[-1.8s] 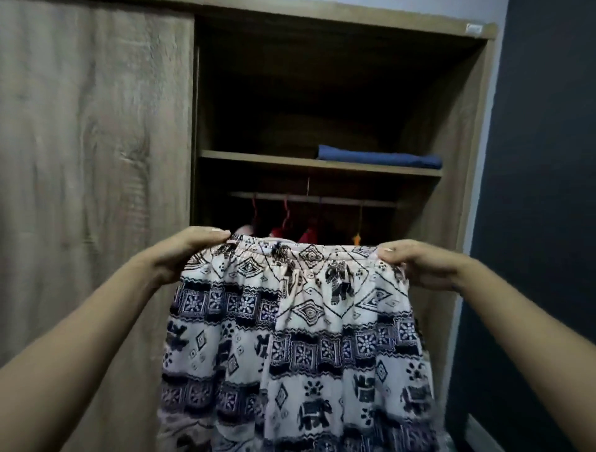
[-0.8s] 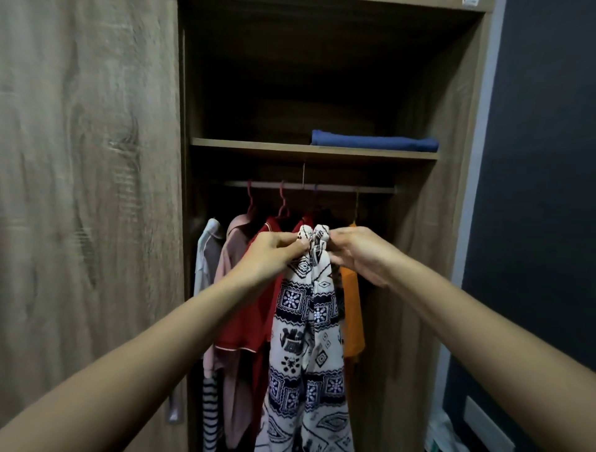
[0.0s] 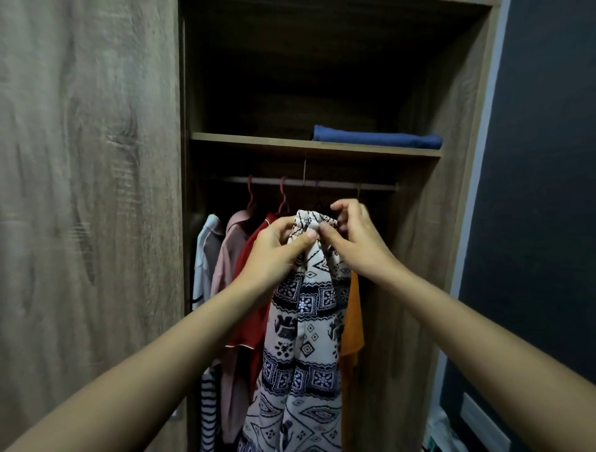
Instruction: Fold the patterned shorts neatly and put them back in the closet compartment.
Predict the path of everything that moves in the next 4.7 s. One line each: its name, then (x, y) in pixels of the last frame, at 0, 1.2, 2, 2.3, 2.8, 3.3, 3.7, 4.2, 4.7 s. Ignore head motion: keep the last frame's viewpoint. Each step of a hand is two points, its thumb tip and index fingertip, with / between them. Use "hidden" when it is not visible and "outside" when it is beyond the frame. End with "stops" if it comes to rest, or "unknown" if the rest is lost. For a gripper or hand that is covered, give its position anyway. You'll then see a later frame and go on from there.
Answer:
patterned elephant-print shorts: (304, 336) (319, 357) (316, 353) (319, 350) (316, 356) (303, 358) (299, 369) (298, 415) (289, 418)
left hand: (312, 232)/(308, 219) (268, 341)/(271, 340) (277, 400)/(283, 400) (278, 394)/(271, 400) (256, 384)/(248, 371) (244, 403)/(237, 404) (217, 403)/(211, 394) (251, 383)/(255, 373) (280, 345)/(277, 349)
right hand: (319, 223)/(328, 205) (316, 253)/(321, 236) (325, 244)/(326, 230) (334, 244)/(342, 231) (366, 244)/(379, 247) (361, 251)/(368, 252) (370, 270)/(374, 273) (353, 294)/(364, 296) (311, 323)/(299, 338)

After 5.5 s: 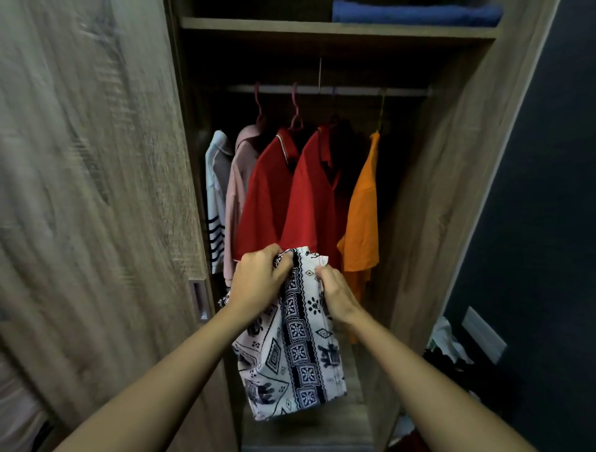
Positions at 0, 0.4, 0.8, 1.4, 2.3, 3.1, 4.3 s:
patterned elephant-print shorts: (292, 336) (287, 340) (293, 335) (291, 321) (289, 315) (308, 332) (312, 297)
left hand: (291, 250)/(279, 267) (293, 256)/(286, 273) (299, 268)/(297, 277) (245, 280)/(242, 272) (253, 283)/(258, 254) (265, 288)/(253, 274) (273, 290)/(276, 245)
right hand: (311, 265)/(309, 285) (297, 272)/(294, 277) (299, 277)/(301, 265) (335, 288)/(335, 274) (351, 255)/(335, 260) (342, 291)/(351, 285) (350, 271)/(369, 235)

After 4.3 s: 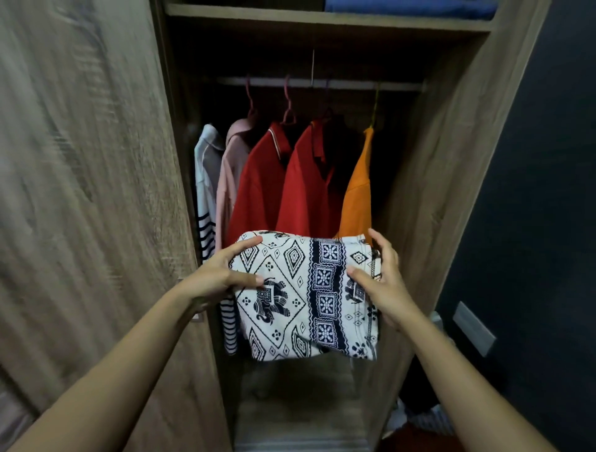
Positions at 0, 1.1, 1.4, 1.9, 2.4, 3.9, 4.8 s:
patterned elephant-print shorts: (305, 296) (307, 248) (302, 307) (312, 297) (310, 270) outside outside
left hand: (266, 290)/(268, 243) (257, 216)/(256, 211) (258, 278)/(269, 293) (278, 274)/(286, 282) (257, 255)/(252, 234) outside outside
right hand: (344, 269)/(363, 232) (361, 248)/(354, 243) (345, 284)/(338, 305) (352, 288)/(340, 295) (354, 259)/(366, 248) outside outside

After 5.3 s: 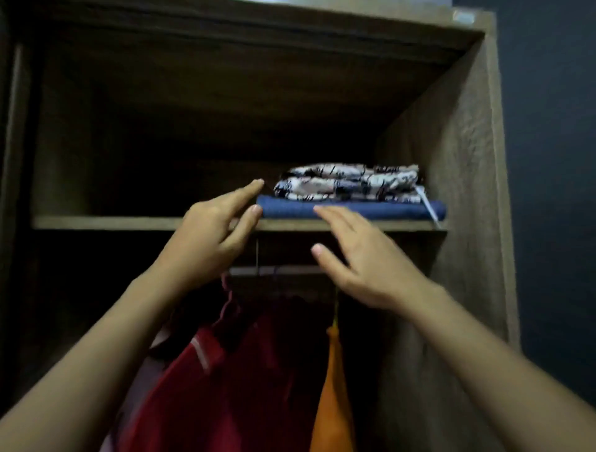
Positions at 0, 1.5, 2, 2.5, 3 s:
left hand: (258, 209)/(259, 179) outside outside outside outside
right hand: (315, 246)/(316, 205) outside outside outside outside

